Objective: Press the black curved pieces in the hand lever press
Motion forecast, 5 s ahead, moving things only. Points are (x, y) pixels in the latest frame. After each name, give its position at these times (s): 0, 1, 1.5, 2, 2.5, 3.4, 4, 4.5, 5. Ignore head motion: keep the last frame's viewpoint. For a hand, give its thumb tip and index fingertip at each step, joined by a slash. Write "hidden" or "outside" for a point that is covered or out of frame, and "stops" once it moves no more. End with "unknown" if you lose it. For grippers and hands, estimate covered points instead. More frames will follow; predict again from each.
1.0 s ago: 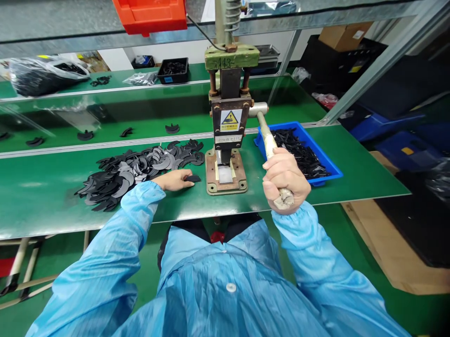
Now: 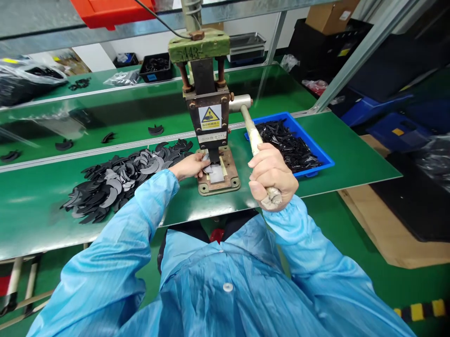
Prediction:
left hand: (213, 163)/(208, 164) (213, 161)/(209, 164) (214, 160)/(210, 164) (213, 162)/(209, 163) (214, 160)/(206, 162) (213, 159)/(207, 162) (210, 158)/(203, 164) (195, 155)/(195, 158) (180, 166)/(180, 157)

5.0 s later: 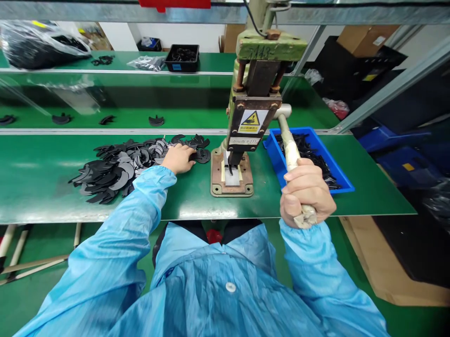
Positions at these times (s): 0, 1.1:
black curved piece: (193, 156) (219, 157)
left hand: (194, 162)/(195, 153) (225, 163)/(219, 165)

